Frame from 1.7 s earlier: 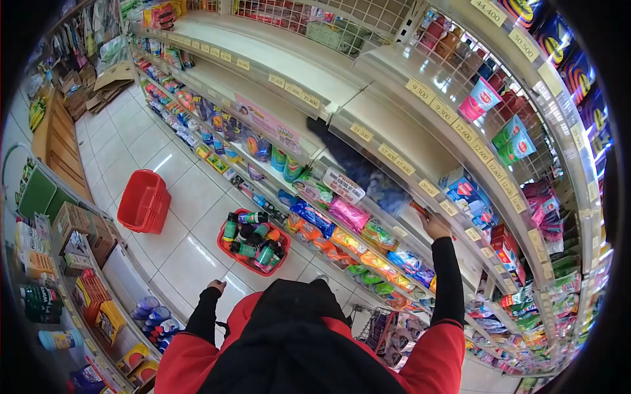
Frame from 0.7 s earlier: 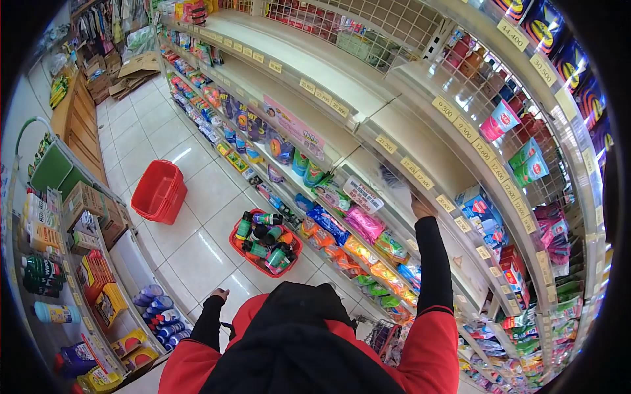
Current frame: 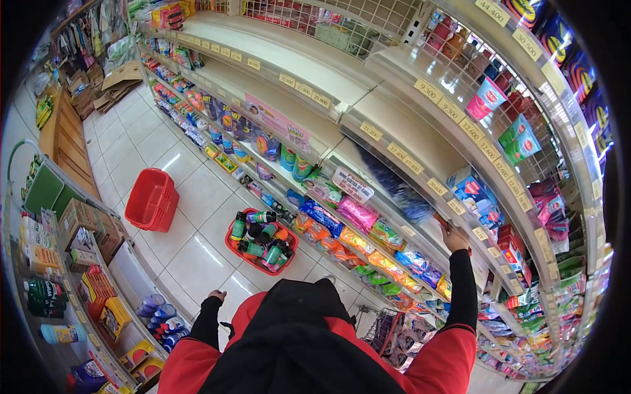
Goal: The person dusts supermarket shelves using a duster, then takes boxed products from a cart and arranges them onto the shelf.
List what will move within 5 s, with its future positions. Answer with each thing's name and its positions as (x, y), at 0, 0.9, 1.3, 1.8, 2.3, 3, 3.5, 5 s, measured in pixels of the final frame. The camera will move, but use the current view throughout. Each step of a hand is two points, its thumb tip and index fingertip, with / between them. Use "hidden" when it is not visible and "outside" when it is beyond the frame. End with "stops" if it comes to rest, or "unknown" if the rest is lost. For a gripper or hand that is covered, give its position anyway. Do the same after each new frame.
blue feather duster: (402, 194) (408, 205) (400, 195) (360, 167) (345, 146) (431, 211) (433, 254) (306, 368)
left hand: (226, 291)/(221, 296) (232, 286)/(227, 289) (233, 289)/(227, 292) (232, 288)/(227, 293) (228, 298)/(226, 304) (223, 302)/(219, 308) (238, 297)/(232, 299) (331, 383)/(332, 384)
right hand: (442, 227)/(448, 226) (450, 248)/(457, 252) (441, 238)/(449, 243) (413, 207)/(422, 211) (388, 178)/(398, 179) (454, 242)/(460, 248) (448, 320)/(454, 323) outside

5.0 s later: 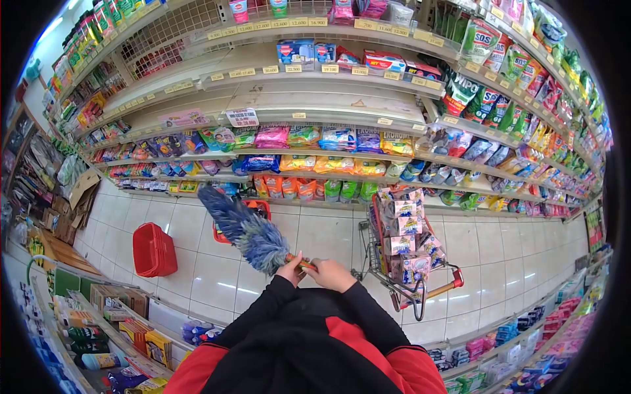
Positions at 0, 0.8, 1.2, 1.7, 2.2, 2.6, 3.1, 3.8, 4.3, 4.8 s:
blue feather duster: (253, 236) (354, 129) (379, 101) (358, 101) (303, 101) (366, 99) (389, 111) (374, 104) (301, 95) (265, 94)
left hand: (298, 253)/(304, 258) (252, 275)/(246, 277) (244, 268)/(240, 275) (239, 244)/(236, 247) (244, 267)/(242, 273) (248, 263)/(246, 267) (267, 279)/(263, 283) (266, 304)/(263, 310) (238, 259)/(238, 265) (228, 270)/(228, 276)
right hand: (306, 270)/(315, 268) (386, 189)/(384, 184) (385, 124)/(388, 121) (380, 121)/(383, 118) (324, 121)/(328, 113) (385, 114)/(389, 111) (416, 129)/(417, 123) (390, 122)/(391, 118) (323, 108)/(324, 102) (285, 103)/(285, 96)

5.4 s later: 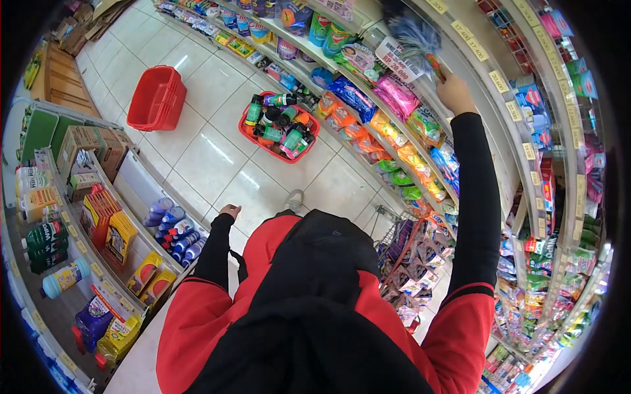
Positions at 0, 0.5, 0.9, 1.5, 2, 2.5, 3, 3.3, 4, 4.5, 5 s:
blue feather duster: (412, 32) (380, 10) (398, 16) (451, 76) (513, 199) (508, 188) (519, 231) (518, 239) (451, 236) (474, 223) (470, 195)
left hand: (240, 206)/(233, 208) (243, 217)/(238, 222) (234, 217)/(231, 221) (239, 201)/(233, 204) (249, 195)/(241, 196) (274, 210)/(265, 210) (276, 226)/(267, 226) (287, 228)/(278, 226) (295, 228)/(286, 226) (289, 228)/(278, 226) (273, 231)/(264, 231)
right hand: (437, 77)/(438, 67) (409, 43)/(410, 34) (412, 42)/(415, 33) (480, 128)/(483, 115) (511, 230)/(515, 225) (509, 237)/(515, 227) (516, 279)/(520, 270) (510, 281)/(515, 273) (464, 297)/(469, 294) (456, 272)/(459, 272) (458, 215)/(459, 218)

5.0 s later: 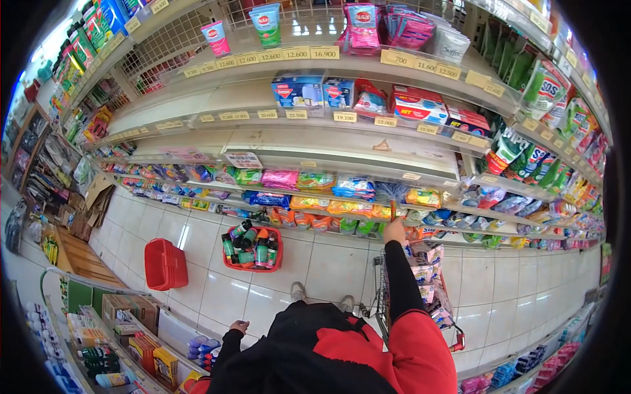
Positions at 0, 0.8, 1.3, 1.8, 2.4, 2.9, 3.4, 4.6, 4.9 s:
left hand: (249, 322)/(245, 325) (265, 312)/(260, 313) (284, 295)/(278, 295) (276, 292)/(271, 292) (235, 315)/(231, 314) unknown
right hand: (389, 220)/(395, 221) (451, 223)/(430, 209) (509, 301)/(505, 268) (466, 370)/(476, 348) (385, 390)/(398, 363) (341, 379)/(348, 345) (345, 377)/(351, 343) (352, 379)/(360, 345) (358, 378)/(364, 346)

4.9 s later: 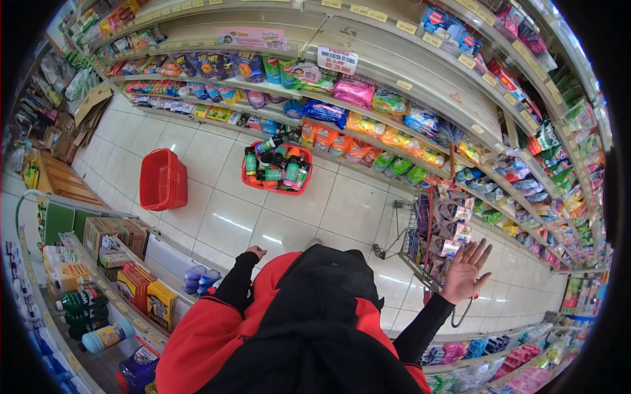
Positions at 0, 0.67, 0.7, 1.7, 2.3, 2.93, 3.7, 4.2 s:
pink NoMos product box: hidden hidden hidden hidden hidden (464, 262) (463, 269) (487, 231)
left hand: (268, 251)/(261, 252) (274, 246)/(267, 246) (274, 246)/(266, 246) (271, 246)/(264, 247) (274, 245)/(267, 248) (317, 228)/(309, 230) (340, 219)/(329, 219) (469, 221)/(464, 207)
right hand: (491, 273)/(489, 245) (498, 281)/(502, 260) (499, 281)/(502, 260) (476, 264)/(496, 242) (503, 262)/(505, 260) (473, 262)/(477, 253) (466, 276)/(472, 260) (498, 238)/(493, 226)

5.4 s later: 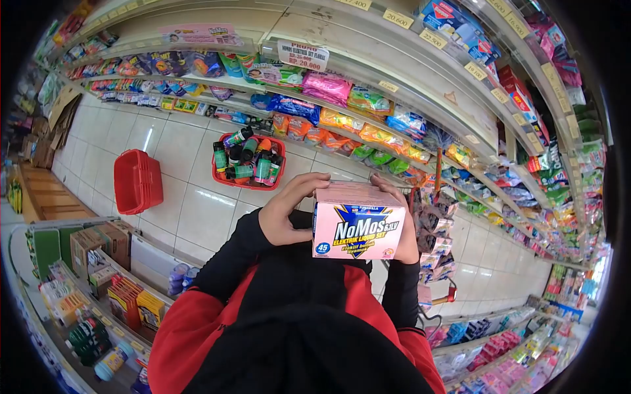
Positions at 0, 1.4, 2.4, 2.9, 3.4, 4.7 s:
pink NoMos product box: (358, 224) (350, 189) (330, 168) (286, 139) (304, 104) outside
left hand: (318, 233)/(328, 182) (314, 200)/(316, 169) (294, 181)/(299, 155) (257, 161)/(257, 139) (268, 139)/(257, 115) (259, 166)/(258, 165)
right hand: (361, 242)/(380, 187) (369, 210)/(369, 184) (347, 189)/(354, 167) (307, 148)/(310, 128) (329, 134)/(331, 96) (322, 4)/outside

